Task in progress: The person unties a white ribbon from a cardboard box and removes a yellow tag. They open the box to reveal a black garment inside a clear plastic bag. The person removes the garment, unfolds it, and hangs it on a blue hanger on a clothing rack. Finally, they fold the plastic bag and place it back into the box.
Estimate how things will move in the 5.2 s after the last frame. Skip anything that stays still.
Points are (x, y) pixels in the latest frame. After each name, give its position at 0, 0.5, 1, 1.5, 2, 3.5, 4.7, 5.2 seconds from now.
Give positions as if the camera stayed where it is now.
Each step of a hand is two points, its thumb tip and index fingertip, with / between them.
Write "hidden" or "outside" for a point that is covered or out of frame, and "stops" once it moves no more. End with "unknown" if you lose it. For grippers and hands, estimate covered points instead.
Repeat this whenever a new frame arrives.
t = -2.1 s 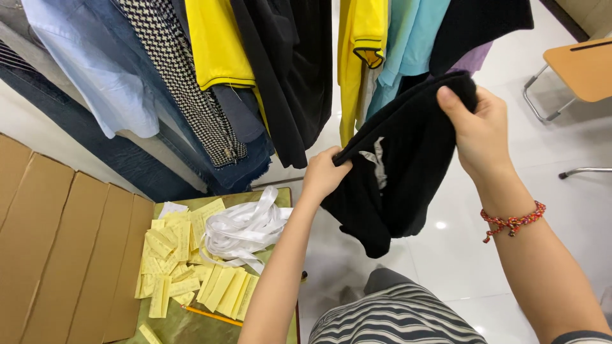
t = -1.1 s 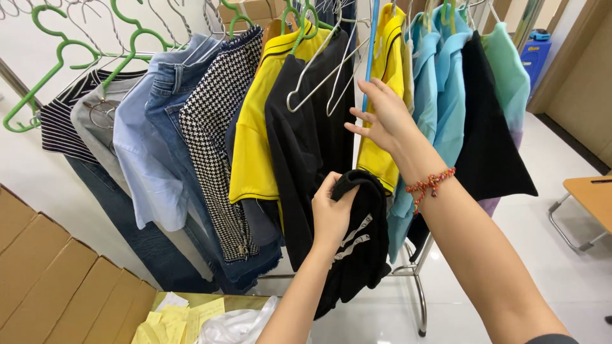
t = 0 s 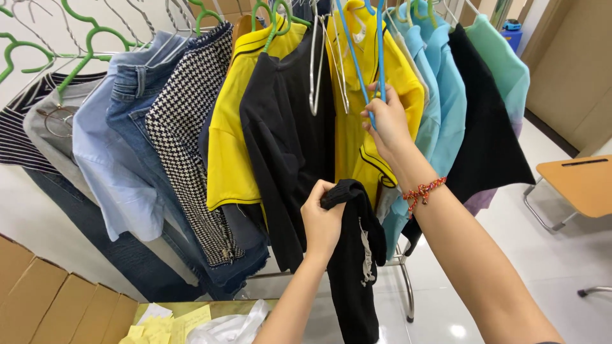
black drawstring shorts: (356, 253) (360, 265) (371, 286) (378, 281) (369, 272) (381, 271) (407, 296) (405, 300)
blue plastic hanger: (368, 48) (416, 146) (415, 205) (434, 204) (475, 213) (431, 230) (402, 249) (380, 222)
left hand: (345, 196)/(340, 198) (371, 197)/(363, 204) (390, 235)/(388, 233) (375, 234)/(362, 236) (360, 222)/(358, 224) (338, 219)/(340, 222) (357, 240)/(354, 236) (342, 208)/(343, 202)
right hand: (367, 109)/(367, 89) (421, 242)/(424, 235) (463, 249)/(451, 223) (520, 218)/(491, 210) (550, 233)/(537, 236) (489, 226)/(479, 234) (421, 228)/(405, 218) (488, 299)/(457, 288)

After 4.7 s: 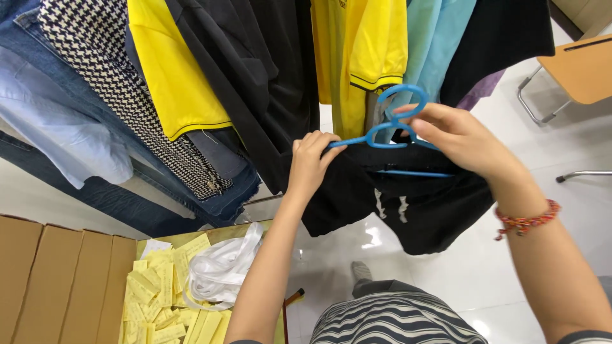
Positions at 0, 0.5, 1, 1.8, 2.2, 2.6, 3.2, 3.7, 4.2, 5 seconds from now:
black drawstring shorts: (397, 196) (395, 200) (359, 157) (309, 17) (313, 40) (315, 127) hidden hidden hidden hidden
blue plastic hanger: (392, 148) (367, 121) outside outside outside hidden hidden hidden hidden hidden
left hand: (343, 148)/(340, 144) (324, 114)/(325, 106) (297, 73)/(289, 48) (304, 81)/(306, 63) (311, 138)/(317, 123) (272, 251)/(272, 239) outside outside outside outside
right hand: (413, 123)/(395, 114) (481, 186)/(448, 181) (370, 102)/(358, 71) outside outside (268, 190)/(258, 181) outside outside outside outside

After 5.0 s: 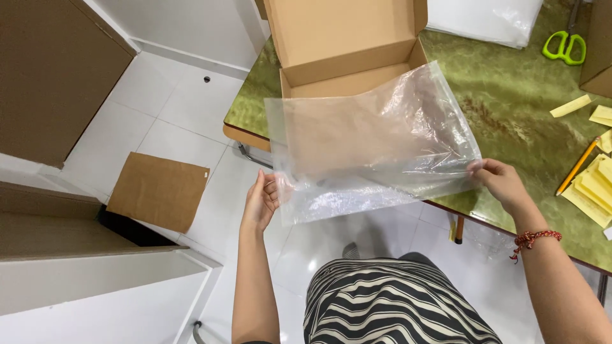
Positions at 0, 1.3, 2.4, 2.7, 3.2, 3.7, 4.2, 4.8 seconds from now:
clear plastic zip bag: (373, 148) (364, 144) (369, 136) (374, 146) (353, 148) (360, 145) (347, 117) (309, 96)
left hand: (262, 170)/(278, 177) (270, 140)/(274, 145) (361, 143)/(364, 142) (432, 178)/(430, 169) (410, 135)/(410, 130) (358, 103)/(359, 105) (266, 50)/(273, 58) (164, 47)/(179, 53)
right hand: (477, 172)/(467, 171) (453, 108)/(453, 111) (462, 139)/(455, 152) (466, 185)/(471, 173) (426, 119)/(420, 110) (361, 96)/(362, 94) (409, 84)/(412, 85) (359, 132)/(359, 104)

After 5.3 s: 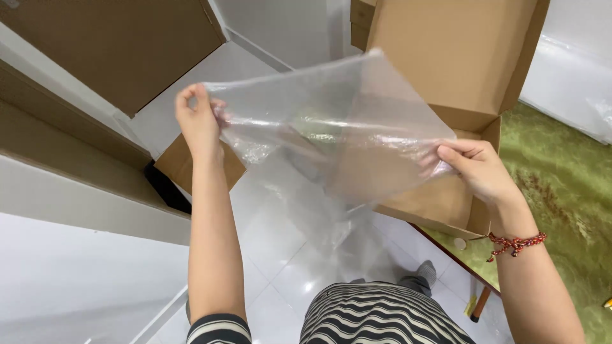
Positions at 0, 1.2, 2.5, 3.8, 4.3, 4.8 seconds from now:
clear plastic zip bag: (330, 129) (407, 144) (408, 203) outside (597, 77) (605, 76)
left hand: (198, 86)/(203, 91) (306, 125)/(307, 132) (339, 185)/(342, 188) (594, 74)/(600, 46) (529, 158)/(534, 152) (514, 158)/(518, 132)
right hand: (437, 150)/(423, 155) (528, 134)/(522, 117) (467, 225)/(470, 221) outside outside outside

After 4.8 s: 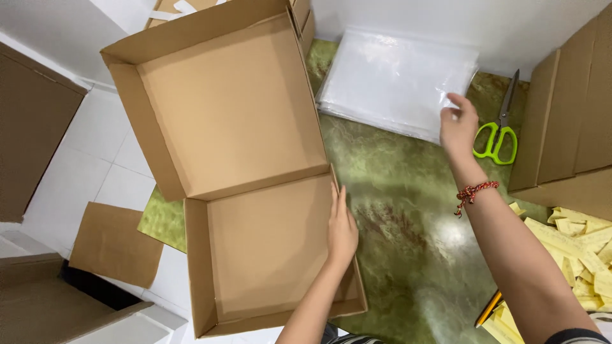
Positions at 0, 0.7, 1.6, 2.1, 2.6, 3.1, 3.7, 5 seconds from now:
cardboard mailer box: (263, 205) (269, 205) (270, 193) (261, 199) (254, 240) (271, 234) (268, 236) (255, 291)
left hand: (347, 215)/(343, 185) (244, 310)/(237, 301) (267, 291)/(258, 290) (270, 283)/(261, 281) (213, 306)/(220, 297) (175, 308)/(194, 281) (186, 295)/(194, 274) (72, 340)/(116, 295)
right hand: (444, 110)/(449, 94) (310, 107)/(319, 100) (325, 142)/(332, 141) (337, 149)/(350, 127) (351, 230)/(343, 194) (361, 286)/(354, 272) (327, 322)/(348, 273) outside/(379, 270)

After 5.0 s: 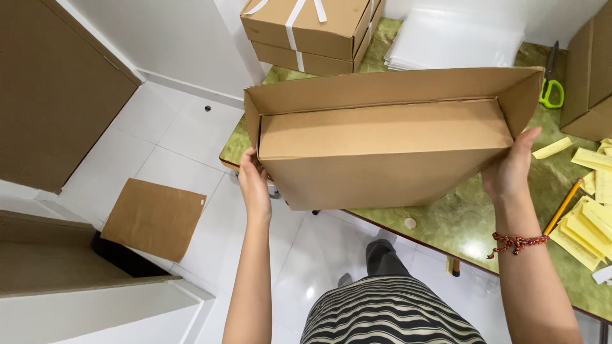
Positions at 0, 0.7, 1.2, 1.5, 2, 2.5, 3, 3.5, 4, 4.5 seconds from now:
cardboard mailer box: (382, 143) (378, 135) (378, 138) (377, 143) (376, 143) (379, 145) (392, 138) (391, 150) (535, 8) hidden
left hand: (240, 159)/(260, 147) (274, 141)/(269, 124) (271, 149)/(264, 128) (272, 145)/(252, 103) (266, 148)/(258, 119) (269, 142)/(268, 130) (303, 175)/(295, 134) (318, 170)/(303, 174) (380, 99)/(371, 82) outside
right hand: (538, 132)/(503, 103) (486, 131)/(493, 105) (484, 135)/(488, 110) (481, 131)/(496, 88) (483, 134)/(491, 98) (489, 137)/(499, 97) (492, 166)/(492, 122) (467, 190)/(469, 185) outside unknown

